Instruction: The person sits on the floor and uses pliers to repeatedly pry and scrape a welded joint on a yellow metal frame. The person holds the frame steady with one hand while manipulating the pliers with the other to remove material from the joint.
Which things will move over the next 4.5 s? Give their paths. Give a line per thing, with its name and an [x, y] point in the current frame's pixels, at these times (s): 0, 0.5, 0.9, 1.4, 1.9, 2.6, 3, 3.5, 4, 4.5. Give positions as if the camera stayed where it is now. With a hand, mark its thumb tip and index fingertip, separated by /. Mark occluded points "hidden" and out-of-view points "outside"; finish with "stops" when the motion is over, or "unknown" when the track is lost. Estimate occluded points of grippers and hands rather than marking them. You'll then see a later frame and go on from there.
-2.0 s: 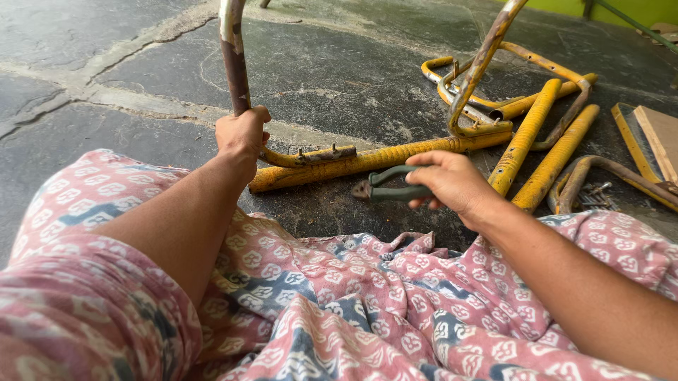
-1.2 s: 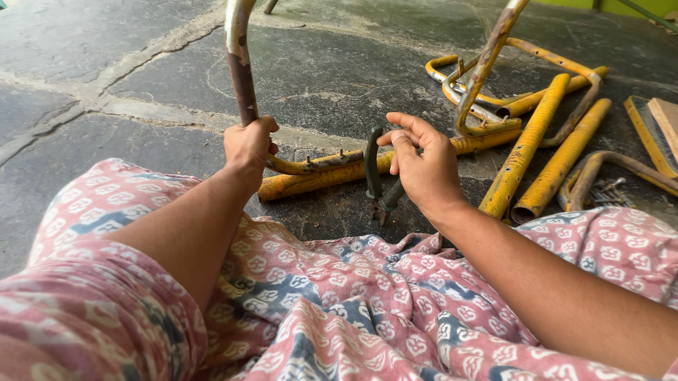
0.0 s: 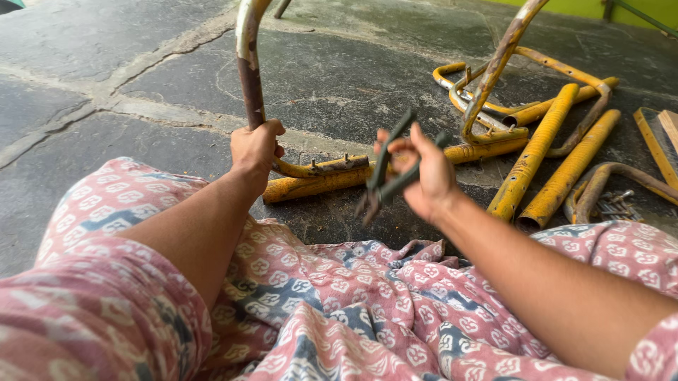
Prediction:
green-handled pliers: [389, 178] [381, 120] [370, 118] [354, 117] [357, 115] [354, 111] [362, 110] [378, 106] [371, 112] [361, 112]
rusty yellow tubular frame with crossbar: [360, 174] [370, 170] stops
right hand: [417, 125]/[398, 150] [398, 71]/[397, 109] [390, 62]/[396, 104] [368, 64]/[380, 105] [355, 76]/[361, 52] [354, 87]/[339, 76] [361, 86]/[352, 73] [373, 89]/[366, 55] [379, 97]/[367, 63] [362, 99]/[348, 67]

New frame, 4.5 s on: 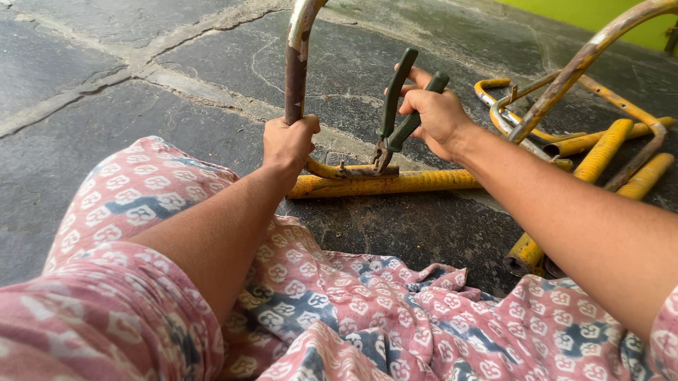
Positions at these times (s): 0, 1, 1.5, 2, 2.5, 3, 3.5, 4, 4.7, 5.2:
green-handled pliers: [398, 122] [393, 121] [398, 109] [401, 113] [397, 115] [395, 112] [390, 117] [385, 115] [394, 114] [400, 112]
right hand: [403, 108]/[392, 71] [390, 107]/[383, 83] [390, 89]/[391, 80] [397, 89]/[424, 66] [411, 101]/[377, 50] [413, 102]/[378, 47] [403, 103]/[374, 80] [391, 97]/[364, 78] [413, 107]/[364, 71] [418, 100]/[380, 54]

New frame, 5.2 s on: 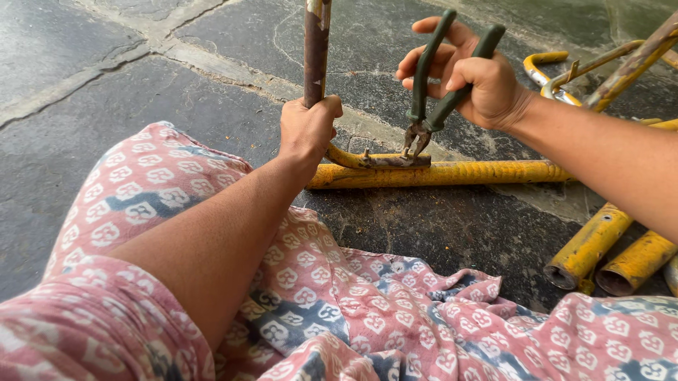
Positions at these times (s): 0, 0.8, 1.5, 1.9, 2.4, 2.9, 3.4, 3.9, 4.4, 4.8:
green-handled pliers: [434, 98] [420, 103] [469, 90] [467, 108] [477, 140] [461, 212] [487, 237] [488, 234] [456, 111] [439, 115]
right hand: [457, 84]/[414, 30] [434, 90]/[396, 64] [481, 69]/[467, 41] [474, 97]/[462, 80] [486, 104]/[499, 96] [458, 171]/[444, 151] [504, 201]/[497, 202] [508, 213]/[508, 225] [467, 89]/[487, 32] [445, 88]/[457, 24]

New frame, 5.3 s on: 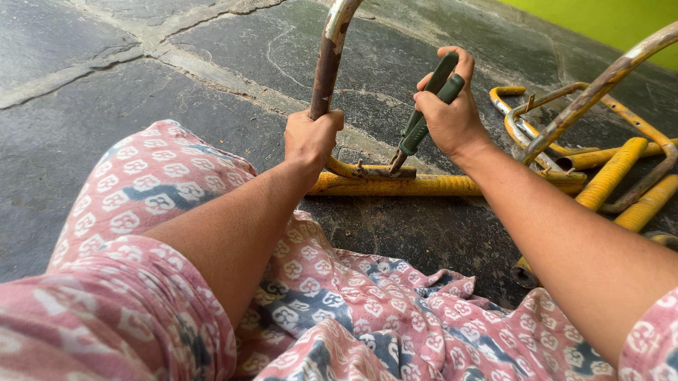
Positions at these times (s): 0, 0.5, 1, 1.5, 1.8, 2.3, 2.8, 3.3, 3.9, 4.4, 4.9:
green-handled pliers: [421, 119] [412, 112] [405, 108] [417, 100] [430, 121] [425, 115] [421, 118] [414, 115] [410, 115] [445, 117] [433, 122]
right hand: [422, 101]/[441, 55] [411, 84]/[422, 68] [398, 79]/[414, 68] [409, 80]/[435, 64] [437, 96]/[446, 54] [441, 100]/[423, 49] [443, 108]/[414, 65] [431, 102]/[411, 76] [410, 96]/[399, 71] [439, 86]/[453, 78] [457, 116]/[427, 69]

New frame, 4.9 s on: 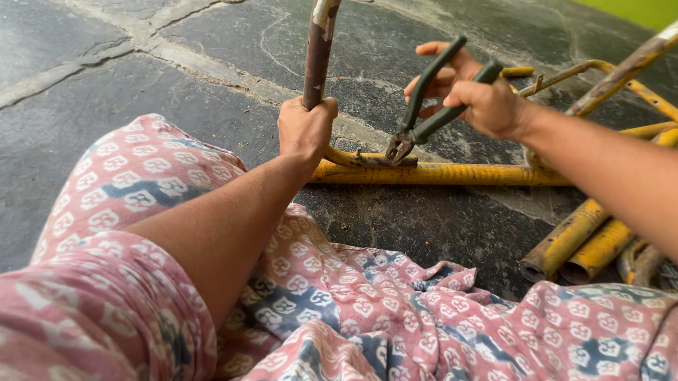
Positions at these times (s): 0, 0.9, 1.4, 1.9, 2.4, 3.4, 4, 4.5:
green-handled pliers: [427, 111] [421, 100] [415, 101] [412, 103] [414, 104] [419, 96] [466, 114] [447, 115]
right hand: [452, 104]/[420, 57] [456, 87]/[413, 38] [453, 87]/[392, 48] [445, 93]/[397, 71] [447, 96]/[398, 57] [433, 73]/[408, 72] [479, 83]/[478, 58] [458, 93]/[464, 66]

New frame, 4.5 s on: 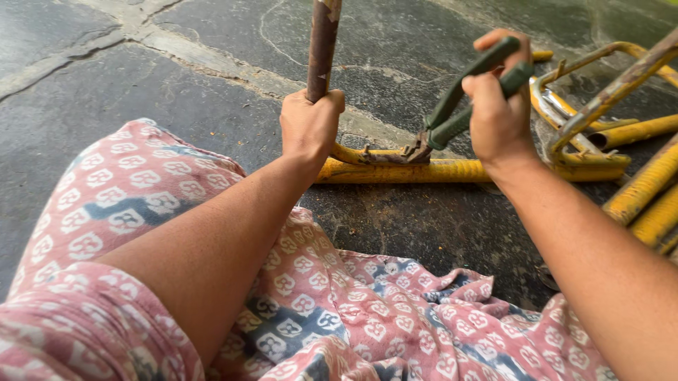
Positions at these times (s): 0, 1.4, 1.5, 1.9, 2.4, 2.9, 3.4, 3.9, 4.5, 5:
green-handled pliers: [459, 109] [435, 95] [438, 95] [436, 95] [430, 93] [435, 97] [437, 97] [422, 94] [415, 87] [422, 86]
rusty yellow tubular frame with crossbar: [429, 171] [426, 171] [426, 171] [425, 172] [426, 172] [427, 173] [426, 172] [425, 172] [425, 170] [414, 172]
right hand: [471, 85]/[479, 54] [444, 67]/[447, 39] [442, 73]/[455, 50] [449, 71]/[450, 22] [433, 72]/[438, 30] [438, 67]/[444, 38] [440, 61]/[445, 38] [415, 64]/[414, 55] [406, 64]/[410, 52] [415, 52]/[430, 43]

